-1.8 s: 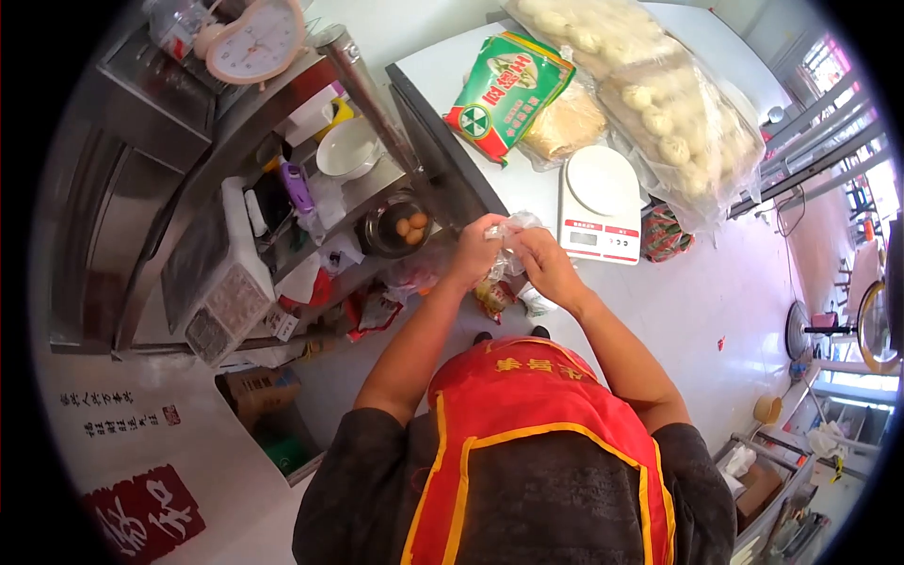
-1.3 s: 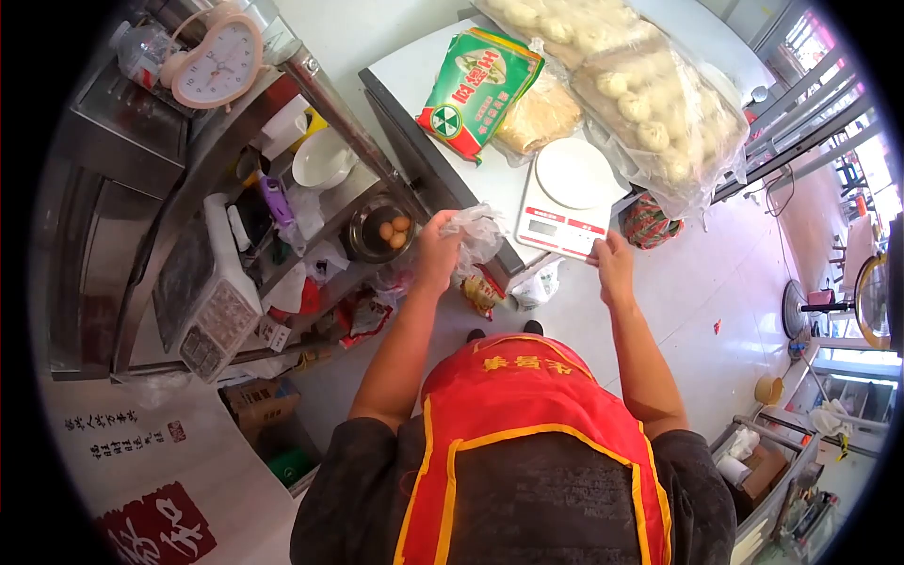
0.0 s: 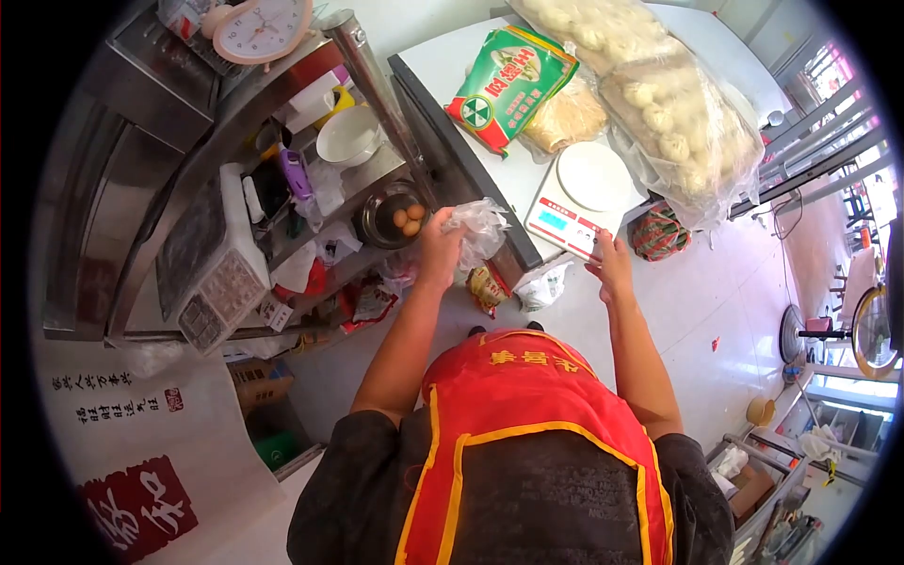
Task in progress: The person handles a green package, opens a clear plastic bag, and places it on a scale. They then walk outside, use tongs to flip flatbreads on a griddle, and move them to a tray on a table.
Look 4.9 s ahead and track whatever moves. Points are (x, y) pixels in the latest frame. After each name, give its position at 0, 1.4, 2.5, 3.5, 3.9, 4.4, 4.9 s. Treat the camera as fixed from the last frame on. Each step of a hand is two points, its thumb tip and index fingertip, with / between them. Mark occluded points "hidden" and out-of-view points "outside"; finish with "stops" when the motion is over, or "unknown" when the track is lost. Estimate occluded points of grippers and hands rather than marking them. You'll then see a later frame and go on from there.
clear plastic bag: (477, 232) (597, 166) (590, 163) (589, 165) (583, 163) (585, 162) (603, 167)
left hand: (468, 221)/(469, 209) (589, 149)/(585, 140) (571, 147)/(569, 142) (569, 152)/(567, 146) (566, 149)/(565, 144) (569, 149)/(567, 144) (592, 157)/(585, 147)
right hand: (604, 230)/(599, 235) (621, 164)/(623, 153) (588, 267)/(587, 245) (604, 244)/(625, 230) (583, 237)/(595, 234) (621, 224)/(632, 216) (601, 174)/(621, 161)

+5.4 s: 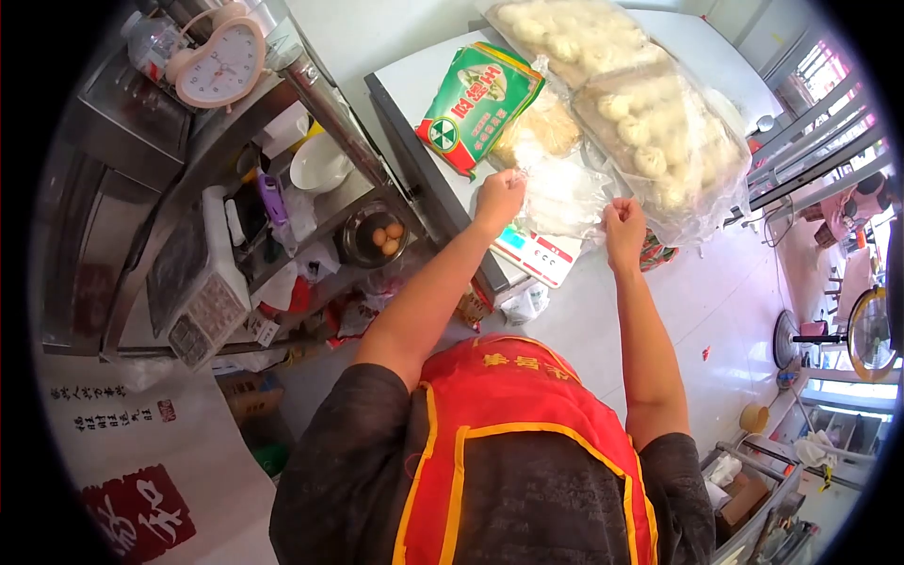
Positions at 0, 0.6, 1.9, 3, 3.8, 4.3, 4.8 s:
clear plastic bag: (562, 195) (555, 200) (579, 182) (570, 184) (549, 190) (428, 209) (397, 247)
left hand: (525, 184)/(524, 186) (512, 183)/(498, 178) (533, 165)/(527, 184) (535, 175)/(532, 183) (523, 174)/(521, 169) (398, 194)/(401, 194) (366, 233)/(367, 236)
right hand: (609, 209)/(611, 205) (606, 218)/(620, 198) (609, 163)/(618, 174) (592, 166)/(596, 173) (597, 208)/(601, 197) (589, 246)/(599, 242) (549, 144)/(556, 147)

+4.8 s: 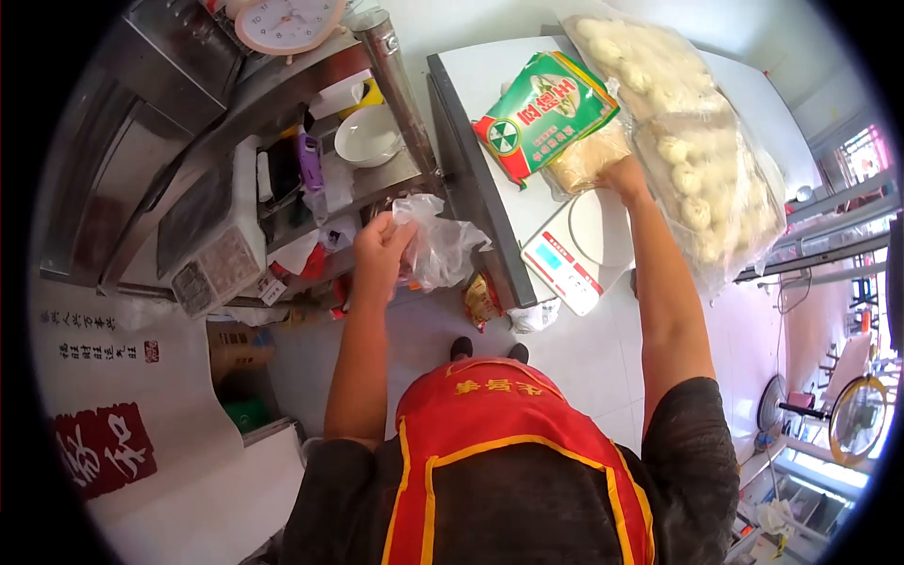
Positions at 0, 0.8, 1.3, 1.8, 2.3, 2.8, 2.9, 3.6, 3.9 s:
clear plastic bag: (439, 244) (457, 223) (507, 236) (615, 231) (608, 228) (611, 233) (611, 233) (584, 227) (584, 227)
green and red package: (545, 116) (545, 116) (545, 116) (545, 116) (545, 116) (545, 116) (545, 116) (545, 116) (523, 108)
clear bag of beige food sheets: (588, 155) (583, 129) stops
left hand: (412, 224)/(411, 227) (432, 199)/(437, 195) (492, 204)/(494, 199) (614, 208)/(615, 200) (571, 216)/(566, 201) (573, 228)/(566, 205) (573, 238)/(567, 213) (472, 220)/(470, 211) (399, 281)/(398, 274)
right hand: (602, 170)/(608, 175) (636, 288)/(639, 282) (616, 292)/(631, 283) (632, 221)/(636, 229) (645, 247)/(645, 251) (641, 259)/(656, 246) (643, 258)/(656, 244) (601, 138)/(595, 137) (548, 129)/(555, 138)

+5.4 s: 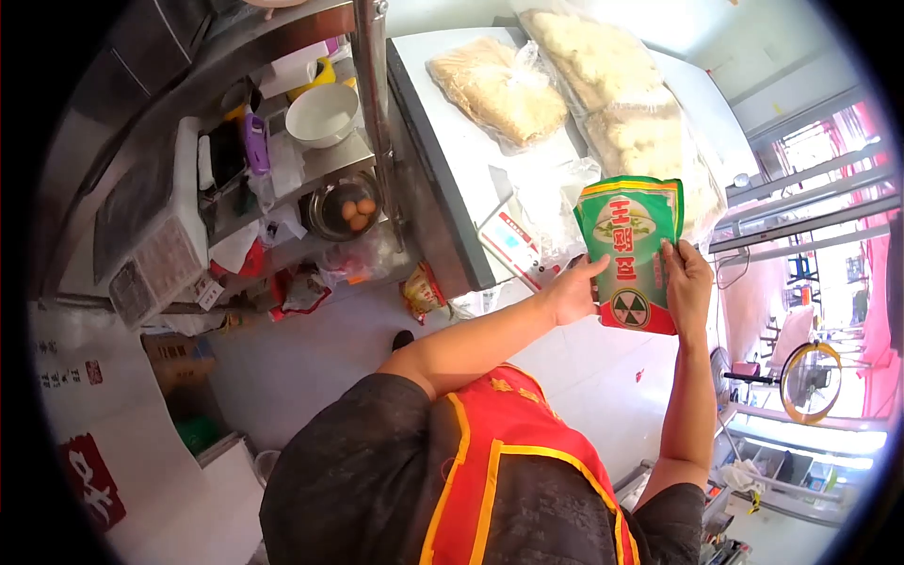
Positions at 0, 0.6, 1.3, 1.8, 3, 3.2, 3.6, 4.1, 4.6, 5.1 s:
green and red package: (631, 254) (630, 236) (622, 229) stops
left hand: (610, 255)/(618, 249) (609, 247)/(624, 249) (596, 238)/(625, 244) (597, 239)/(625, 244) (594, 238)/(616, 241) (596, 234)/(619, 241) stops
right hand: (668, 244)/(670, 265) (655, 216)/(663, 226) (654, 209)/(660, 218) (656, 207)/(664, 218) stops

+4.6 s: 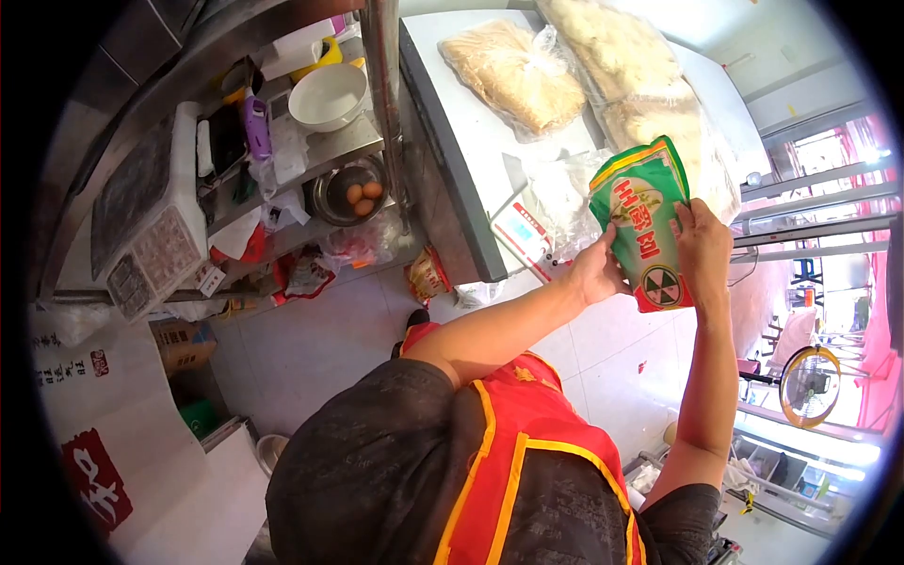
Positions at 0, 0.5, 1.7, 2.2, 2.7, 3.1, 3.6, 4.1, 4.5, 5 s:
green and red package: (643, 225) (644, 226) (653, 257) (659, 256) (654, 257) (654, 256) (656, 260) (669, 280) (664, 278) (391, 328)
left hand: (612, 223)/(637, 230) (614, 223)/(639, 230) (620, 224)/(627, 234) (621, 220)/(639, 245) (617, 223)/(637, 241) (613, 219)/(640, 236) (618, 228)/(631, 233) (652, 272)/(655, 263) (643, 285)/(647, 261) (350, 334)/(361, 319)
right hand: (679, 209)/(686, 218) (684, 211)/(689, 221) (693, 262)/(684, 273) (704, 251)/(698, 267) (699, 248)/(695, 266) (699, 247)/(698, 268) (700, 262)/(691, 276) (694, 300)/(689, 286) (690, 285)/(681, 273) (443, 297)/(445, 309)

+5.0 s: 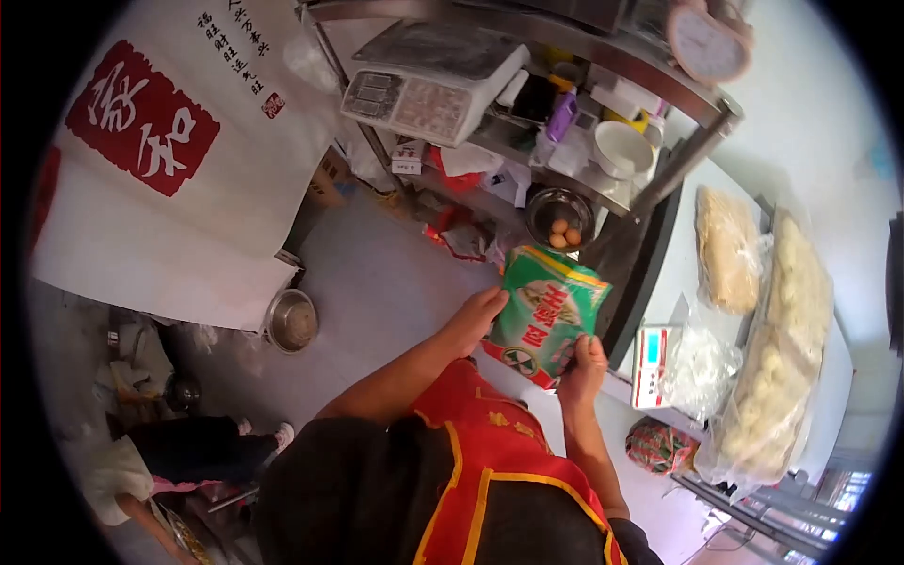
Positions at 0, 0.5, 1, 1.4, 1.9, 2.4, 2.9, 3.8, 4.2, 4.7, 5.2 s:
clear plastic bag: (702, 367) (702, 367) (702, 367) (702, 367) (702, 367) (701, 366) (724, 382) (802, 471) (803, 461) (799, 457) (806, 449)
green and red package: (544, 315) (480, 199) (499, 181) (506, 195) (514, 188) stops
left hand: (506, 293)/(518, 295) (456, 204)/(463, 208) (492, 185)/(496, 191) (509, 190)/(503, 183) (620, 329)/(639, 298) (681, 365)/(711, 352) (726, 368)/(734, 368) (808, 465)/(807, 463) (811, 450)/(812, 448) (814, 446)/(813, 445) (820, 443)/(812, 443)
right hand: (584, 335)/(577, 343) (511, 214)/(509, 214) (520, 175)/(520, 170) (529, 277)/(528, 271) (687, 435)/(719, 425) (723, 392)/(746, 376) (748, 400)/(750, 392) (814, 477)/(815, 473) (814, 466)/(813, 462) (812, 461)/(809, 458) (810, 456)/(808, 458)

